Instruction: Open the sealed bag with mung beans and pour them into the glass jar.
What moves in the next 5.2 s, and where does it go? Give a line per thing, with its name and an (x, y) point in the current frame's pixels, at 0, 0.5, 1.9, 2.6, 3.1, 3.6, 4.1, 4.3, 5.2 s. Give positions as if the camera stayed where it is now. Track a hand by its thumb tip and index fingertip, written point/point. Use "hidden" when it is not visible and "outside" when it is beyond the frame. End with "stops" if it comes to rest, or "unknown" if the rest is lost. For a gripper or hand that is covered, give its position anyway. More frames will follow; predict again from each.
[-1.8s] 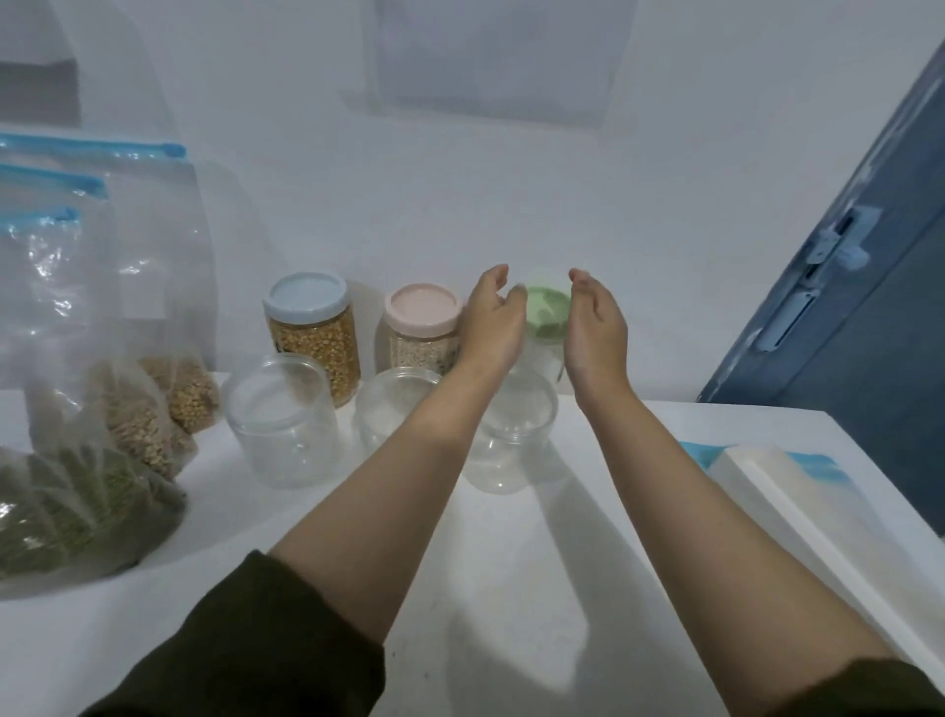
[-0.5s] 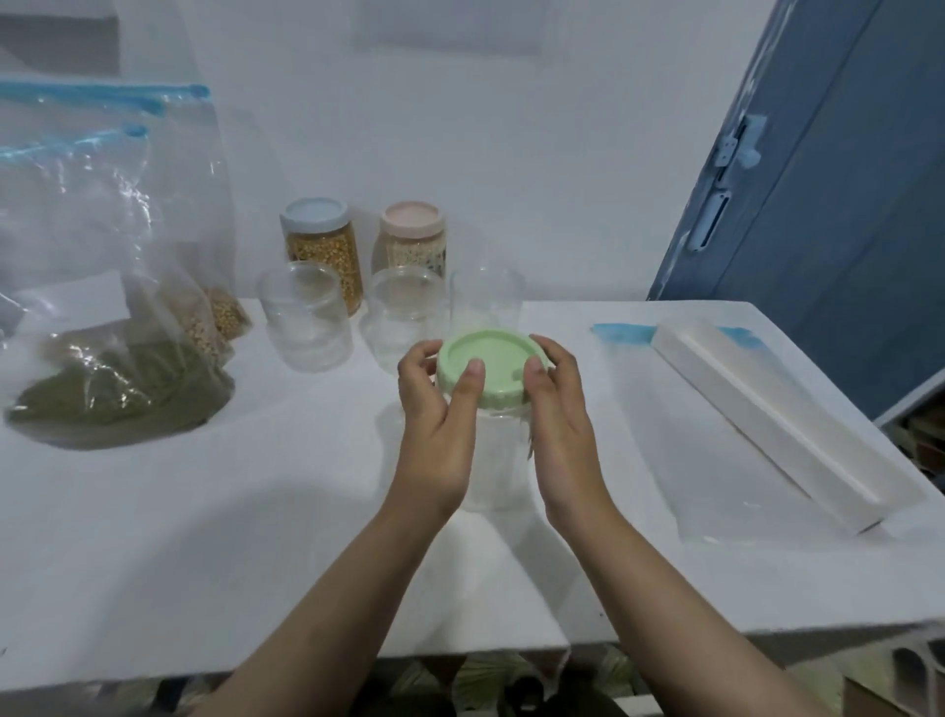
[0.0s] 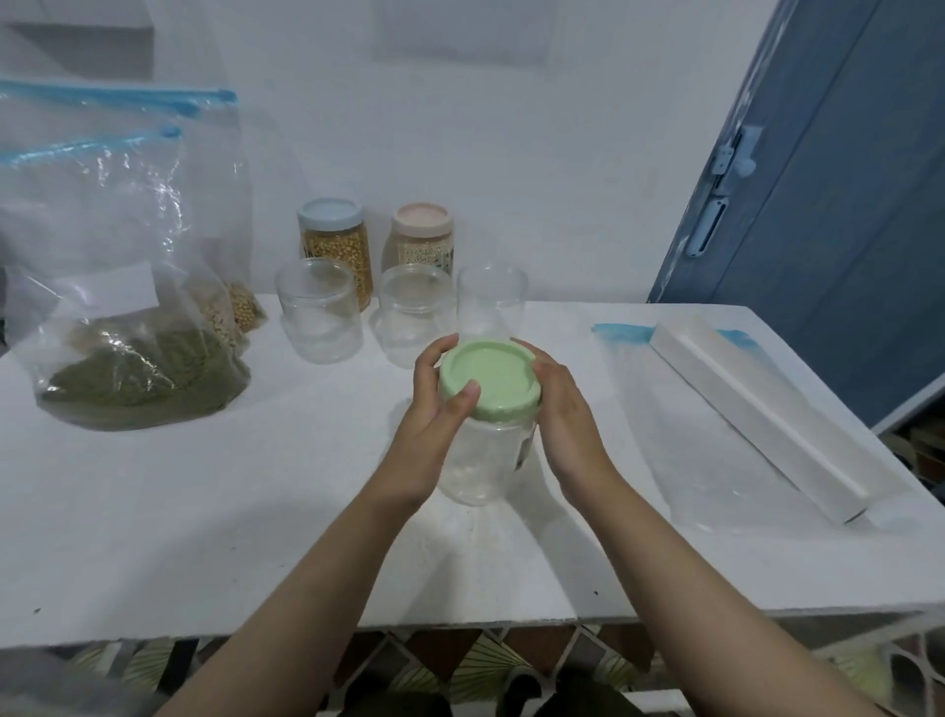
clear glass jar: (484, 441) (481, 446) (486, 453) (473, 404) (476, 375) (458, 389) stops
green jar lid: (492, 377) (491, 381) (495, 380) (563, 444) (553, 403) stops
zip bag of mung beans: (118, 299) (118, 299) (118, 299) (118, 299) (118, 299) (118, 299) (118, 299) (121, 296) (173, 344)
left hand: (481, 381)/(464, 336) (475, 407)/(450, 343) (495, 430)/(452, 339) (496, 390)/(423, 330) (500, 366)/(423, 313) (287, 209)/(224, 168) (17, 236)/outside (42, 259)/outside (48, 309)/outside
right hand: (543, 355)/(512, 336) (535, 386)/(543, 348) (505, 418)/(520, 346) (557, 465)/(594, 433) (559, 391)/(579, 359) (424, 194)/(418, 171) (134, 241)/(168, 194) (126, 241)/(163, 196) (221, 303)/(262, 221)

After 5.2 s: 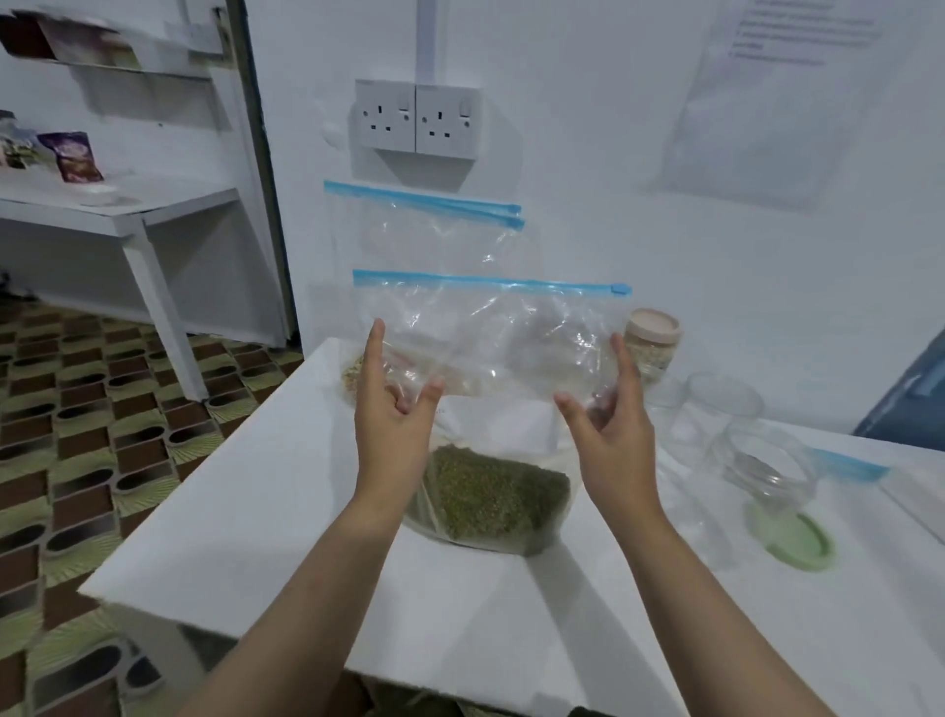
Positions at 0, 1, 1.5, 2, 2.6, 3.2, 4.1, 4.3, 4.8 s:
zip bag of mung beans: (492, 414) (611, 514) (624, 500) (603, 491) (634, 504) (639, 495) (596, 482) (584, 492) (564, 487)
left hand: (437, 376)/(379, 315) (719, 358)/(720, 336) (701, 334)/(706, 333) (476, 327)/(481, 324) (565, 314)/(567, 280) (554, 448)/(534, 386) (494, 418)/(463, 346) (493, 438)/(449, 369) (438, 437)/(389, 399)
right hand: (564, 392)/(619, 331) (743, 375)/(779, 339) (755, 371)/(760, 346) (776, 375)/(767, 346) (623, 386)/(614, 312) (637, 350)/(663, 256) (668, 377)/(723, 290) (665, 406)/(682, 341) (671, 415)/(707, 340)

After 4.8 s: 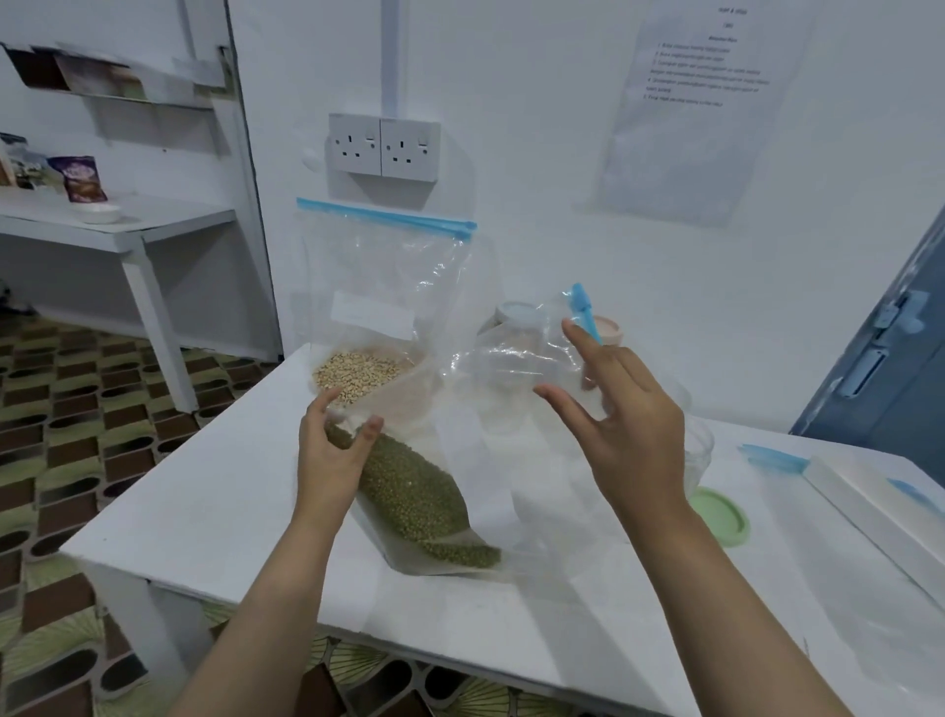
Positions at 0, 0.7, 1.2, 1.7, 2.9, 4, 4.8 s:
zip bag of mung beans: (480, 451) (480, 444) (509, 356) (551, 293) (602, 282) stops
left hand: (379, 413)/(342, 383) (397, 385)/(359, 360) (437, 263)/(389, 226) (479, 173)/(425, 135) (565, 138)/(512, 90) (594, 120)/(545, 65) (587, 114)/(539, 58)
right hand: (546, 379)/(576, 321) (557, 368)/(594, 317) (617, 295)/(683, 238) (666, 239)/(743, 184) (717, 266)/(822, 221) (728, 280)/(846, 237) (723, 278)/(846, 233)

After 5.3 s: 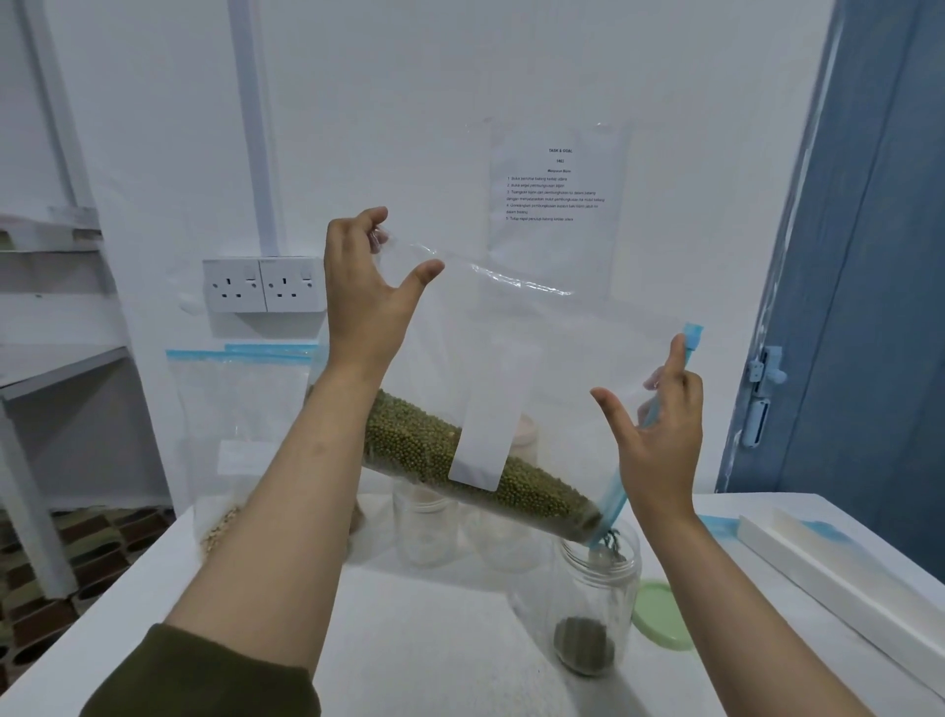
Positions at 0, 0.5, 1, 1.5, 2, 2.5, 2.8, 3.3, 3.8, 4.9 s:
left hand: (438, 257)/(384, 215) (443, 257)/(389, 215) (445, 255)/(394, 213) (443, 250)/(392, 210) (447, 252)/(397, 211) (451, 254)/(401, 211) (450, 253)/(401, 212) (448, 255)/(399, 215) (449, 252)/(401, 211) (454, 251)/(408, 210)

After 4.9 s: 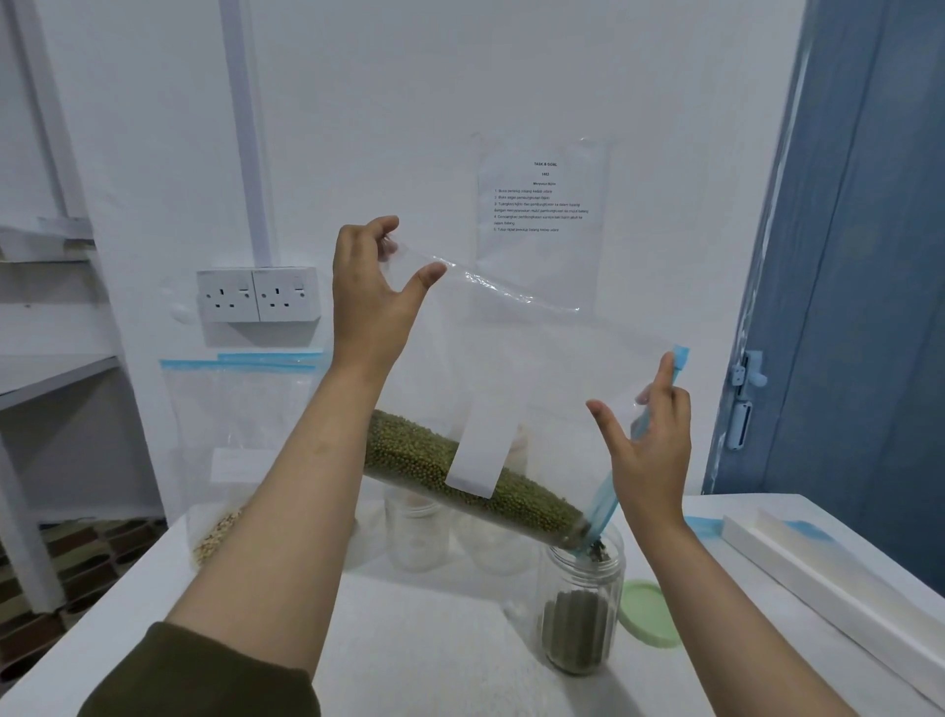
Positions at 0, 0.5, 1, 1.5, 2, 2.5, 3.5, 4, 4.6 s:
left hand: (440, 263)/(396, 224) (440, 263)/(396, 224) (440, 264)/(396, 225) (443, 263)/(400, 224) (448, 262)/(406, 221) (450, 262)/(409, 223) stops

